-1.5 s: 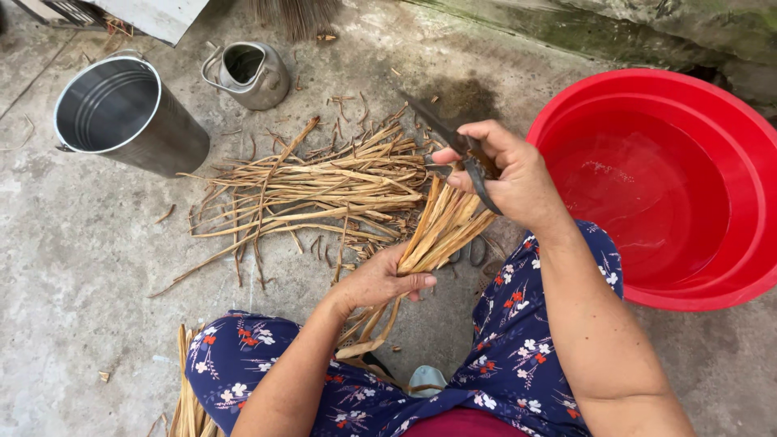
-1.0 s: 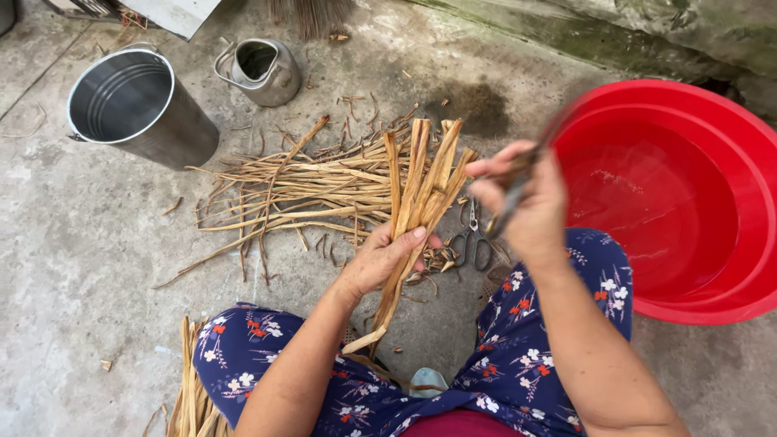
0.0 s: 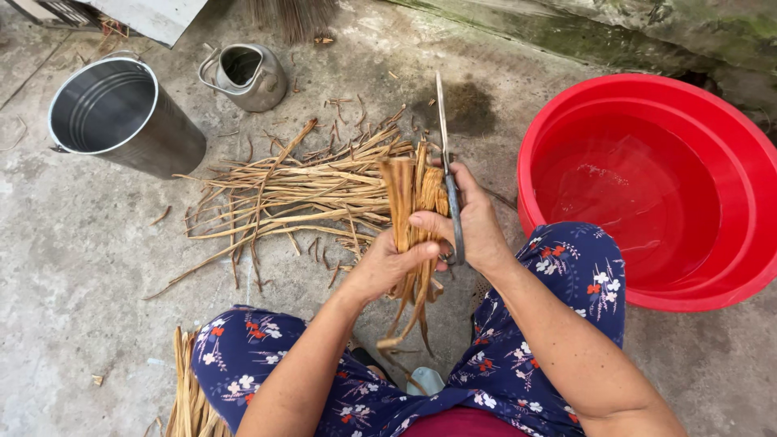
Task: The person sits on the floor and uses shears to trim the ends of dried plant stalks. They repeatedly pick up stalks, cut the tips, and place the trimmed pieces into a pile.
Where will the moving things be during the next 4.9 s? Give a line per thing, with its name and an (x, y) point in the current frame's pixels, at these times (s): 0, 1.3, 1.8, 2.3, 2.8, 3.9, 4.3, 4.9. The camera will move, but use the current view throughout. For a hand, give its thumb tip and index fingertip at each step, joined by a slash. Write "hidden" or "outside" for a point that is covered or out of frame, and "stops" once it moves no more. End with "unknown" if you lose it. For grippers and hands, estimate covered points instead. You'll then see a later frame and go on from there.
large metal shears: (447, 170) (433, 205) (416, 221) (418, 223) (420, 226) (477, 184) (478, 180) (427, 226)
bundle of dried plant stalks: (414, 237) (372, 232) (378, 232) (378, 234) (380, 236) (416, 258) (401, 256) (387, 244)
left hand: (432, 247)/(442, 239) (391, 221)/(385, 207) (395, 220)/(392, 209) (396, 223)/(392, 213) (394, 224)/(396, 214) (437, 254)/(444, 243) (424, 246)/(423, 231) (396, 229)/(400, 221)
right hand: (418, 217)/(432, 167) (418, 252)/(433, 193) (405, 261)/(415, 208) (412, 270)/(415, 215) (411, 268)/(419, 219) (436, 224)/(461, 183) (439, 216)/(455, 181) (407, 260)/(425, 211)

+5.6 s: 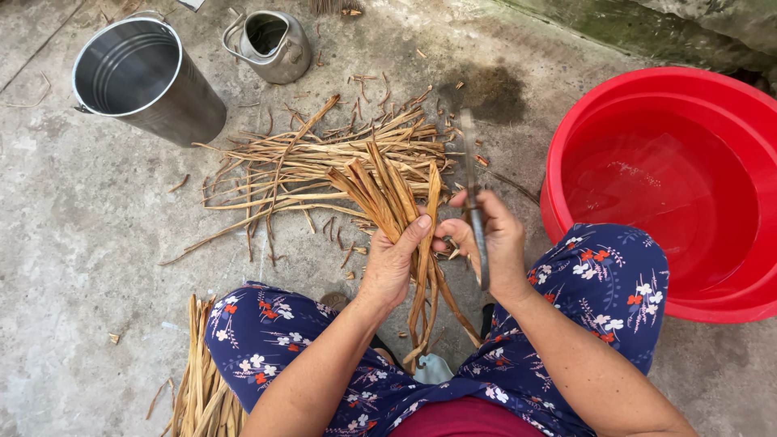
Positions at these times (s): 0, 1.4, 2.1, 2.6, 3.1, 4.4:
large metal shears: (472, 200) (519, 165) (495, 165) (514, 160) (476, 191) (480, 196)
bundle of dried plant stalks: (408, 233) (413, 243) (420, 245) (416, 245) (404, 235) (406, 234)
left hand: (424, 219)/(429, 210) (430, 226)/(429, 221) (444, 240)/(445, 222) (440, 237)/(440, 227) (422, 220)/(423, 210) (427, 222)/(424, 207)
right hand: (442, 226)/(452, 206) (465, 205)/(487, 162) (450, 211)/(470, 168) (469, 204)/(476, 159) (442, 226)/(457, 183) (446, 218)/(459, 193)

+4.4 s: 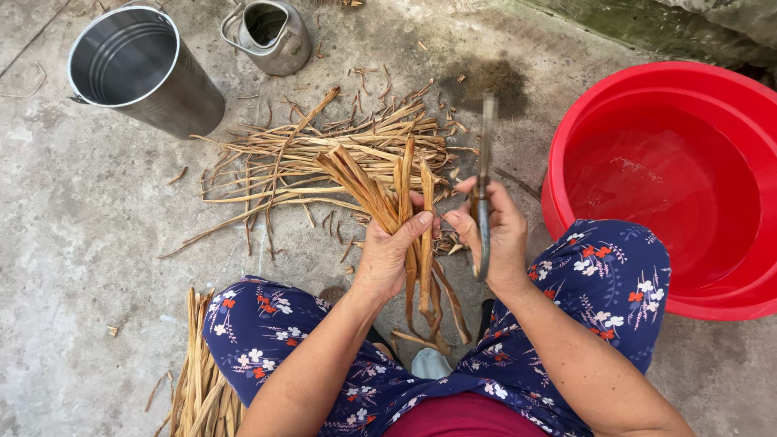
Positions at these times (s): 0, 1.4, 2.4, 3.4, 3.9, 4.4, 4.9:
large metal shears: (481, 192) (446, 198) (468, 200) (486, 166) (479, 167) (465, 187) (437, 209)
bundle of dried plant stalks: (406, 229) (403, 227) (420, 241) (412, 237) (414, 237) (405, 231) (403, 230)
left hand: (428, 217)/(424, 202) (423, 214)/(419, 198) (443, 226)/(442, 201) (434, 225)/(433, 212) (437, 221)/(438, 211) (422, 213)/(413, 201) (417, 208)/(409, 200)
right hand: (446, 214)/(460, 188) (424, 232)/(441, 195) (433, 221)/(450, 186) (452, 210)/(456, 169) (441, 207)/(451, 174) (435, 219)/(449, 182) (413, 242)/(436, 198)

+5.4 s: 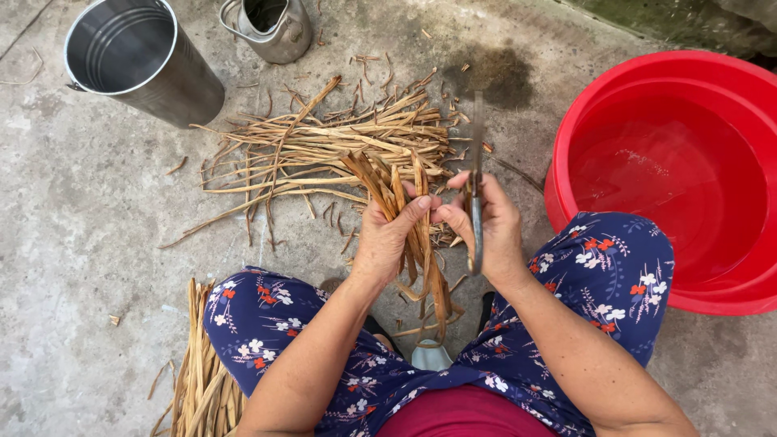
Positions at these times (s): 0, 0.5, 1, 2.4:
large metal shears: (475, 187) (467, 181) (487, 154) (443, 199)
bundle of dried plant stalks: (407, 223) (428, 232) (429, 234) (407, 224)
left hand: (424, 203)/(418, 194) (446, 221)/(433, 198) (427, 203)/(445, 203) (417, 196)/(413, 186)
right hand: (438, 209)/(450, 185) (428, 208)/(449, 170) (452, 194)/(457, 160) (420, 235)/(445, 190)

